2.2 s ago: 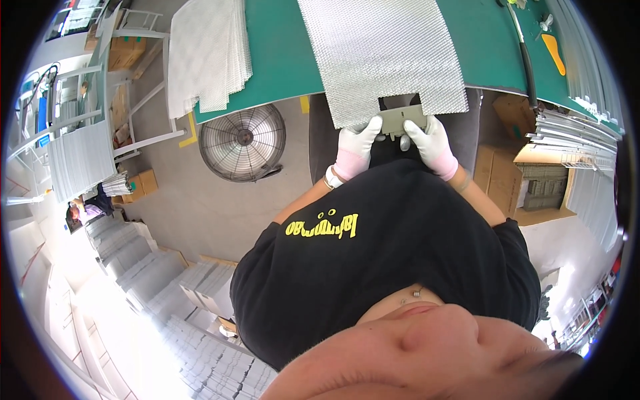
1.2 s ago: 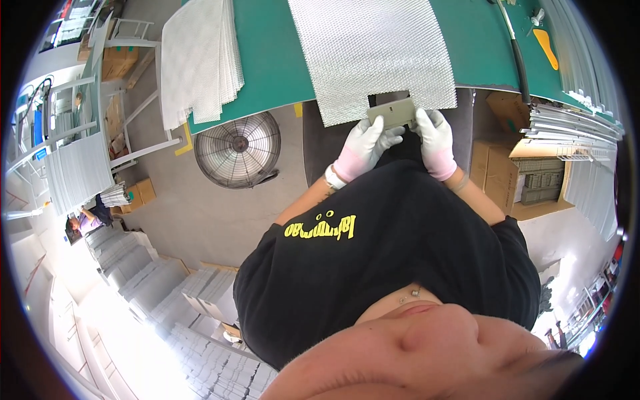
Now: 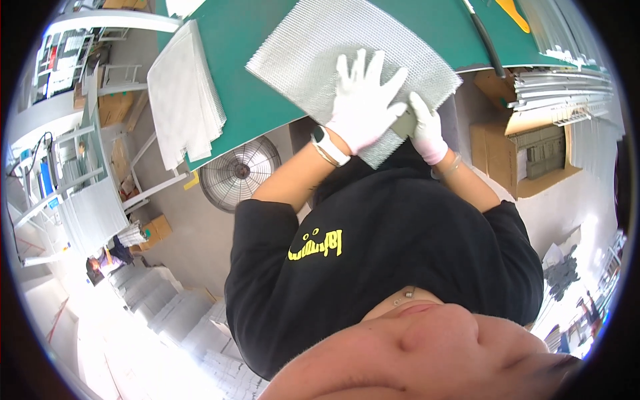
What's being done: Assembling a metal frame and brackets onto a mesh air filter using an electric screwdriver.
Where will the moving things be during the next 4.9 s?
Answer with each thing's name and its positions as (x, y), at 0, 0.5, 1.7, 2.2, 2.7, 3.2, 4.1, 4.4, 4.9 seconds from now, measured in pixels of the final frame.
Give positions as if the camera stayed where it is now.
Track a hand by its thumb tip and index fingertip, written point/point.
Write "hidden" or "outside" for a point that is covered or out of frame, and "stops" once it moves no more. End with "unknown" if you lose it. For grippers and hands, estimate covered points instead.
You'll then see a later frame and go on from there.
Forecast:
notched silver mesh filter panel: (352, 65) (360, 47) (342, 21) (342, 21) (342, 21) (342, 21) outside outside (313, 7)
gray plastic latch bracket: (405, 122) (384, 89) (357, 76) (357, 76) (357, 76) (357, 76) (320, 37) (320, 36) (331, 52)
bendable metal frame strip: hidden hidden (410, 96) (426, 123) (365, 217) (368, 198) (426, 151) (430, 159) (434, 130)
left hand: (402, 105)/(403, 68) (420, 129)/(423, 121) (231, 126)/(263, 79) (144, 177)/(149, 157) (182, 144)/(238, 136) (372, 115)/(391, 112) (373, 20)/(385, 15) (380, 22)/(385, 14) (403, 61)/(403, 45)
right hand: (408, 98)/(400, 96) (530, 124)/(527, 127) (553, 106)/(542, 95) (601, 134)/(595, 113) unknown

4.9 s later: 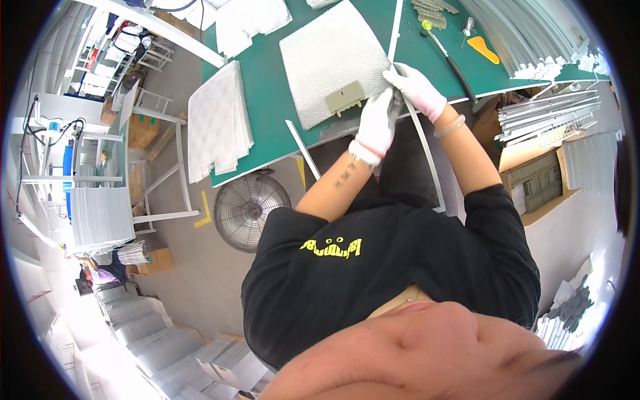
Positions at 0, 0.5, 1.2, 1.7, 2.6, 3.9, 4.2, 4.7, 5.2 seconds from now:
notched silver mesh filter panel: (333, 60) (330, 61) (247, 35) outside (303, 14) (315, 48) (335, 66) (374, 160) (335, 109)
gray plastic latch bracket: (345, 97) (347, 96) (297, 130) (291, 27) (327, 73) (338, 100) (344, 101) (353, 101) (323, 81)
bendable metal frame strip: (428, 160) (427, 158) (384, 189) (334, 100) (328, 96) (337, 103) (331, 65) (355, 89) (320, 72)
left hand: (398, 101)/(399, 90) (296, 111)/(300, 95) (231, 168)/(223, 145) (225, 59)/(224, 58) (242, 55)/(236, 60) (255, 76)/(248, 61) (256, 100)/(253, 85) (355, 137)/(356, 112) (241, 112)/(291, 101)
right hand: (387, 70)/(385, 62) (389, 78)/(390, 76) (367, 88)/(355, 57) outside/(377, 5) outside/(392, 1) (389, 23)/(383, 7) (424, 14)/(416, 11) (478, 171)/(483, 148) (443, 71)/(440, 79)

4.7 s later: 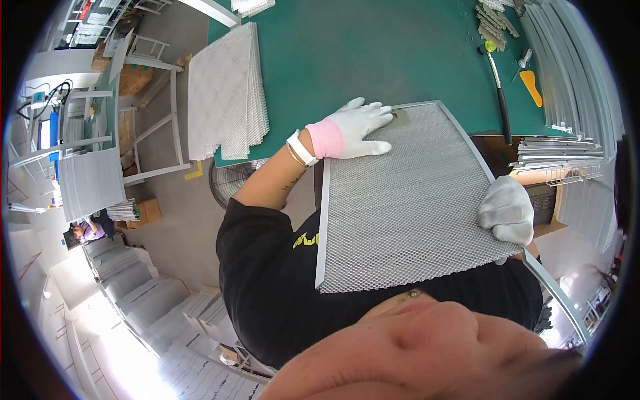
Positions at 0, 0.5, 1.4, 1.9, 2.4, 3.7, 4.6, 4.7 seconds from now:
notched silver mesh filter panel: (405, 190) (398, 169) (385, 63) (412, 126) (408, 136) (378, 89) (376, 94) (377, 95)
gray plastic latch bracket: (397, 118) (390, 125) (387, 112) hidden hidden (376, 140) stops
bendable metal frame strip: (403, 105) (395, 120) (389, 117) (531, 114) (548, 133) (377, 146) stops
left hand: (385, 148)/(388, 115) (280, 144)/(342, 132) (286, 56)/(262, 45) (311, 164)/(298, 147) (323, 148)/(321, 146) (259, 46)/(249, 36) (260, 51)/(240, 36) (260, 51)/(241, 35)
right hand: (496, 247)/(507, 229) (519, 183)/(506, 163) (448, 82)/(448, 56) (525, 116)/(519, 92) (541, 149)/(575, 109) (447, 32)/(396, 11) (346, 51)/(289, 11) (347, 51)/(291, 12)

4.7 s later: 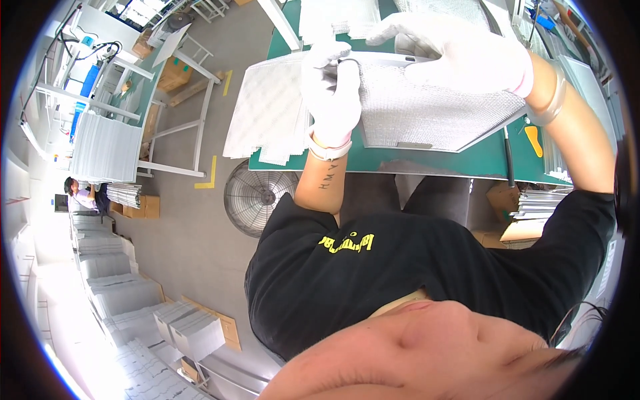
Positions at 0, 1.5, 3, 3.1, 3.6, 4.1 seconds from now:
notched silver mesh filter panel: (422, 110) (392, 74) (408, 69) stops
gray plastic latch bracket: (414, 145) (360, 70) (360, 57) stops
bendable metal frame strip: (414, 149) (373, 54) (399, 37) stops
left hand: (343, 63)/(336, 46) (472, 113)/(493, 97) (488, 89)/(490, 78) (488, 89)/(490, 80) (495, 90)/(487, 76) (494, 89)/(490, 79)
right hand: (410, 74)/(378, 41) (513, 152)/(515, 141) unknown

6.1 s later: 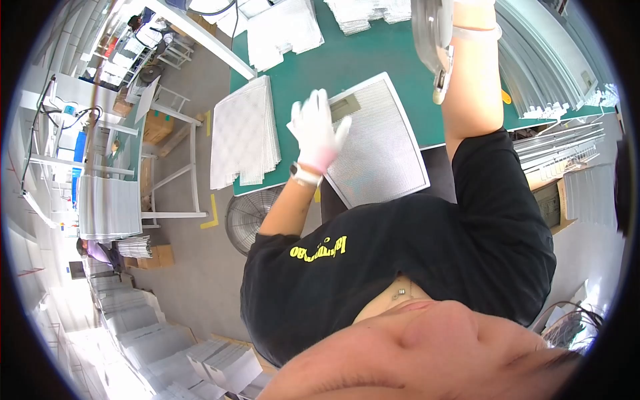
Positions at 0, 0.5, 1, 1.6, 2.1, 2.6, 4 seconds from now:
notched silver mesh filter panel: (370, 142) (399, 164) (381, 151) stops
gray plastic latch bracket: (343, 107) (399, 131) (380, 112) (369, 110) stops
bendable metal frame strip: (355, 88) (400, 119) (382, 101) (368, 99) stops
electric screwdriver with screw feeder: hidden hidden (433, 33) (396, 31) (406, 28) (415, 27) (419, 28)
left hand: (346, 122)/(333, 103) (391, 127)/(377, 123) (381, 116)/(370, 92) outside outside outside outside

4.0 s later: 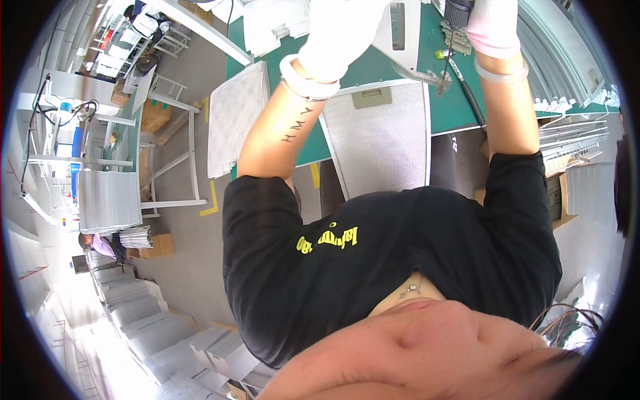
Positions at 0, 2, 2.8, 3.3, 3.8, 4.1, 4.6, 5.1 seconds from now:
notched silver mesh filter panel: (381, 143) (411, 169) (409, 172) (383, 149) (388, 116) (457, 101) (574, 62) hidden
gray plastic latch bracket: (372, 98) hidden hidden (372, 117) (401, 51) (531, 98) hidden hidden
bendable metal frame strip: (372, 86) (408, 143) (411, 154) (373, 102) (410, 36) (508, 47) (596, 70) hidden
electric screwdriver with screw feeder: (425, 15) (389, 63) (401, 76) hidden hidden hidden hidden hidden
thin notched mesh sheet: (236, 115) (236, 115) (236, 115) (236, 115) (236, 115) (236, 115) (237, 120) (339, 76)
left hand: outside (399, 157)/(393, 140) (408, 163)/(404, 143) (373, 114)/(361, 103) (399, 44)/(379, 37) (334, 99)/(317, 74) (238, 156)/(217, 160) (364, 146)/(337, 122)
right hand: outside (492, 74)/(446, 47) (458, 54)/(408, 36) unknown

